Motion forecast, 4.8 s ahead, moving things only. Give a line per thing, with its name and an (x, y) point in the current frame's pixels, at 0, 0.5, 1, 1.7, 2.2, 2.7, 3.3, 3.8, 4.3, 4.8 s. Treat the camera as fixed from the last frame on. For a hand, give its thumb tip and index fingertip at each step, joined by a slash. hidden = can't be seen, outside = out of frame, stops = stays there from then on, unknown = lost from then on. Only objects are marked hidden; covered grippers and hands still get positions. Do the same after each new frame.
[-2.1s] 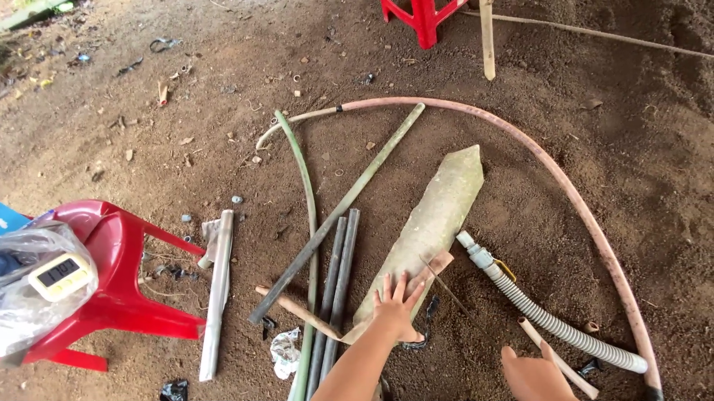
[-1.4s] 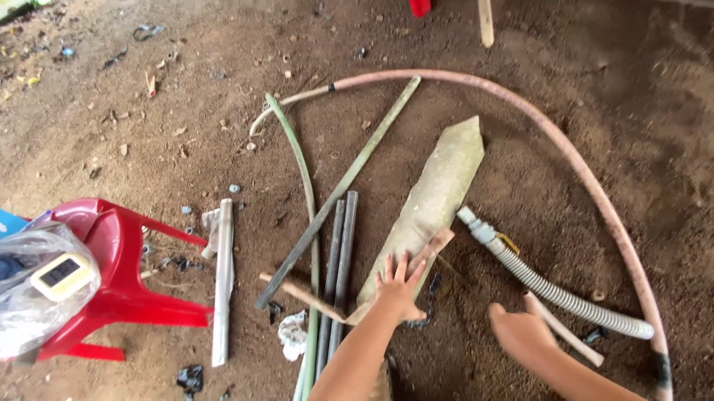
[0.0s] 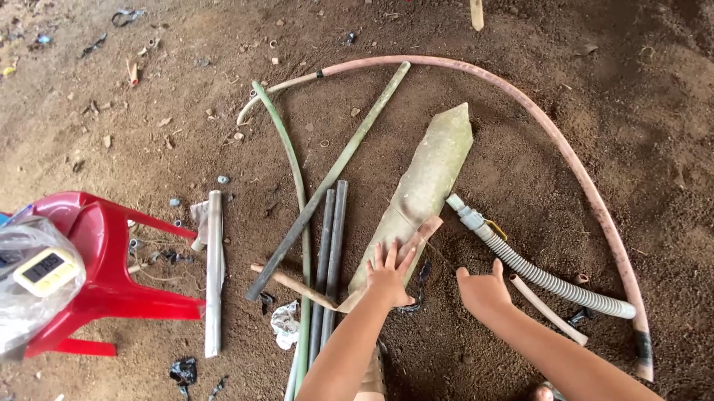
thin hacksaw blade: (424, 239) (444, 258) (435, 245) (432, 246) (429, 238) (429, 242) (435, 247) (443, 257) (430, 244) (441, 253)
right hand: (484, 293)/(469, 267) (525, 343)/(514, 310) (495, 295)/(471, 275) (488, 298)/(474, 278) (494, 290)/(477, 275) (493, 294)/(476, 278) (504, 309)/(489, 290) (518, 326)/(502, 302) (485, 291)/(468, 267) (515, 320)/(494, 292)

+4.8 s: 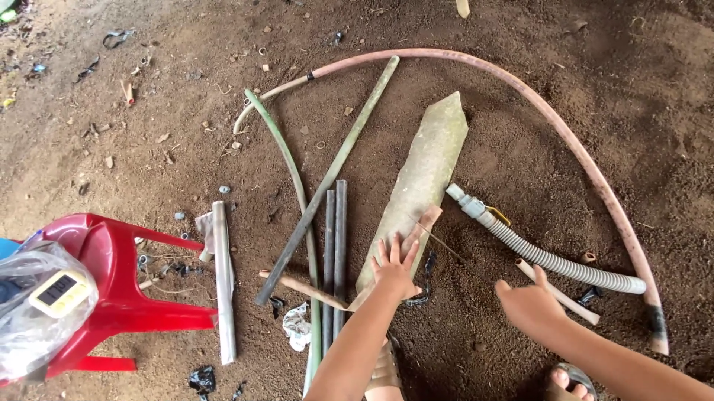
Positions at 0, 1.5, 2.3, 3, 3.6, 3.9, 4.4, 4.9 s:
thin hacksaw blade: (445, 245) (443, 240) (441, 240) (435, 234) (447, 244) (441, 244) (439, 238) (451, 245)
right hand: (525, 306)/(502, 279) (530, 310)/(514, 292) (513, 288)/(485, 266) (492, 280)/(479, 258) (524, 312)/(513, 293) (512, 309)/(499, 288) (502, 281)/(482, 263) (528, 303)/(508, 284)

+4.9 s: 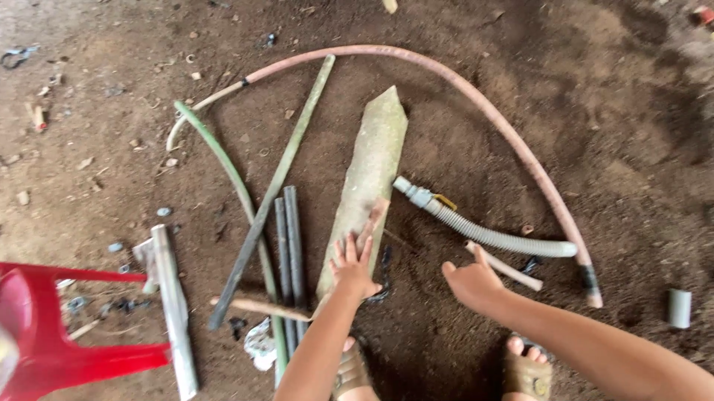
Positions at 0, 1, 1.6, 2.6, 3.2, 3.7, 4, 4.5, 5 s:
right hand: (475, 285)/(455, 271) (474, 291)/(454, 271) (473, 290)/(455, 270) (473, 291)/(460, 271) (459, 275)/(441, 258) (466, 279)/(447, 263) (462, 277)/(444, 263) (462, 273)/(444, 259) (480, 284)/(462, 266)

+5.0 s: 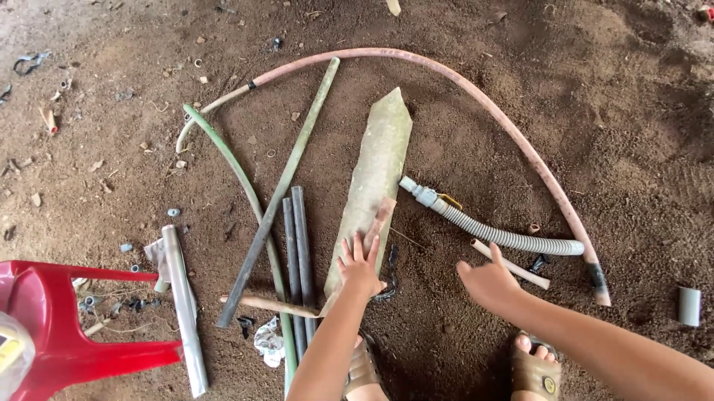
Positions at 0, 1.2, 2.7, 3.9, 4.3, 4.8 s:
thin hacksaw blade: (404, 236) (401, 237) (405, 237) (391, 232) (406, 236) (389, 230)
right hand: (486, 284)/(468, 267) (469, 274)/(451, 262) (491, 290)/(475, 267) (461, 271)/(440, 253) (486, 289)/(469, 266) (454, 277)/(439, 254)

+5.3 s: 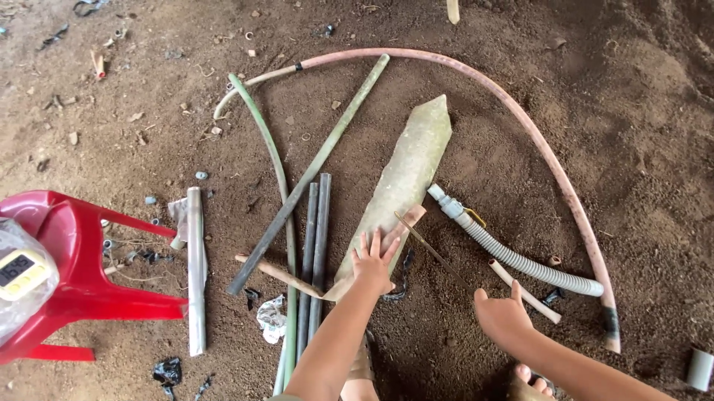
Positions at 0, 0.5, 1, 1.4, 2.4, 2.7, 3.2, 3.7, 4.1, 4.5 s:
right hand: (495, 311)/(485, 288) (479, 293)/(462, 273) (482, 301)/(472, 278) (479, 293)/(466, 266) (493, 297)/(477, 278) (494, 296)/(477, 278) (478, 287)/(463, 268) (480, 288)/(469, 266) (478, 290)/(471, 272) (494, 301)/(483, 280)

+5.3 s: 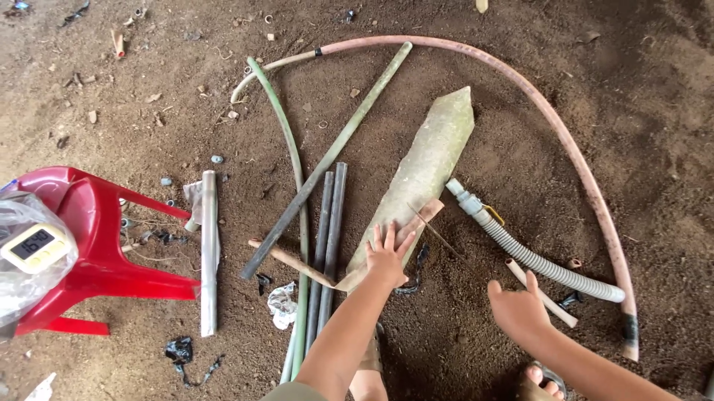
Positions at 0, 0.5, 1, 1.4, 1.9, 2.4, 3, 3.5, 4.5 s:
thin hacksaw blade: (440, 235) (437, 235) (426, 227) (437, 236) (424, 228) (432, 231) (435, 232) (434, 230) (424, 224)
right hand: (508, 304)/(499, 281) (509, 302)/(498, 276) (481, 278)/(476, 261) (515, 311)/(503, 286) (491, 282)/(472, 262) (501, 298)/(493, 273) (509, 298)/(496, 275) (496, 279)/(478, 259) (485, 273)/(468, 254)

